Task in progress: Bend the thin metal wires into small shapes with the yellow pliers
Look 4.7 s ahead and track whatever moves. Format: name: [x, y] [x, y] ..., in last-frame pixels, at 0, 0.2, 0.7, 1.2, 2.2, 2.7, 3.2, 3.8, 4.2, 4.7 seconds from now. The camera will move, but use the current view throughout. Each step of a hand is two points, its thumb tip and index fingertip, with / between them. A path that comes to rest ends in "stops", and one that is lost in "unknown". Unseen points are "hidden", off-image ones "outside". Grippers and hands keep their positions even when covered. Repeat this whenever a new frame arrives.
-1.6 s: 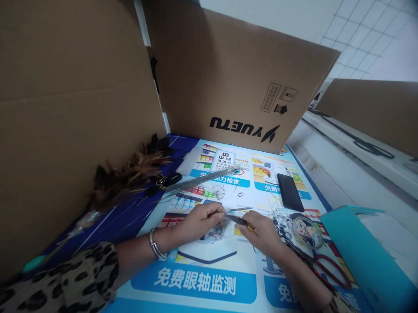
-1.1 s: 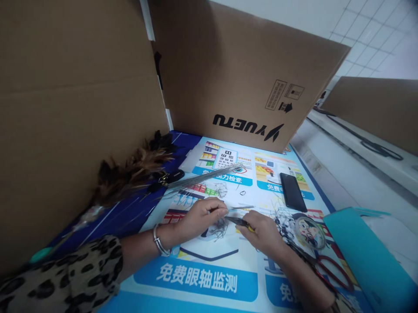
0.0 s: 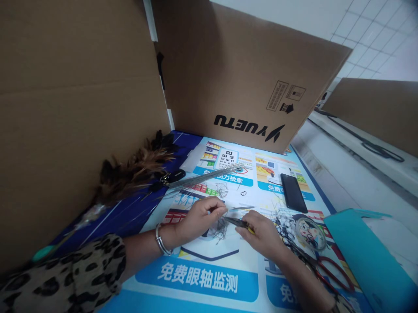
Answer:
left hand: [225, 208]/[224, 215] [224, 208]/[224, 216] [226, 210]/[224, 217] [225, 210]/[225, 217] [228, 212]/[227, 216] [230, 216]/[228, 219] [229, 218]/[223, 220] [226, 215]/[225, 217] stops

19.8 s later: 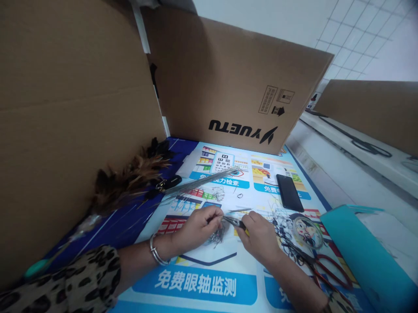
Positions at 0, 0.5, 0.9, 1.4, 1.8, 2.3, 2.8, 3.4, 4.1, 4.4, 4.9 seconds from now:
yellow-handled pliers: [240, 224] [240, 225] [240, 226] [242, 222] [246, 226] [240, 235] [234, 237] [239, 233] [240, 231] [237, 233] [241, 232]
small thin metal wire piece: [223, 217] [223, 217] [223, 217] [222, 210] [215, 199] [215, 200] stops
left hand: [219, 218]/[222, 224] [220, 218]/[222, 224] [221, 218]/[222, 225] [221, 210]/[220, 219] [213, 198]/[214, 206] [213, 200]/[215, 205] [217, 202]/[218, 208] stops
right hand: [240, 227]/[244, 226] [239, 228]/[243, 227] [238, 227]/[243, 228] [240, 223]/[244, 224] [241, 228]/[250, 225] [235, 239]/[243, 232] [231, 242]/[239, 237] [236, 238]/[243, 235] [238, 235]/[245, 230] [239, 236]/[243, 234] [239, 235]/[246, 231]

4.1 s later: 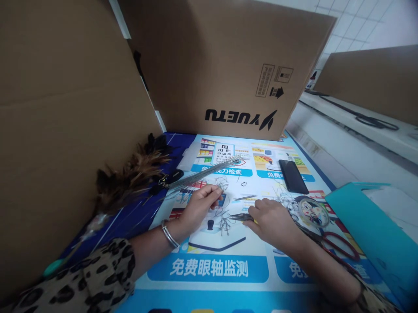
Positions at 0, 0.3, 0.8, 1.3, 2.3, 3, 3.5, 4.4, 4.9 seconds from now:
yellow-handled pliers: [247, 217] [245, 219] [248, 218] [252, 213] [247, 212] [249, 211] [249, 210] [251, 206] [249, 209]
small thin metal wire piece: [222, 190] [222, 190] [222, 191] [222, 192] [221, 191] [222, 191] [222, 191] [229, 198] [225, 195]
left hand: [221, 191]/[223, 198] [222, 191]/[223, 197] [222, 191]/[224, 198] [222, 192]/[224, 198] [221, 191]/[224, 196] [220, 191]/[222, 198] [222, 191]/[223, 197] [226, 199]/[228, 202] [223, 195]/[225, 196]
right hand: [246, 221]/[252, 216] [246, 222]/[250, 219] [247, 221]/[253, 217] [251, 215]/[257, 212] [245, 216]/[253, 213] [247, 215]/[253, 210] [246, 214]/[249, 210] [250, 208]/[257, 207] [246, 211]/[253, 209]

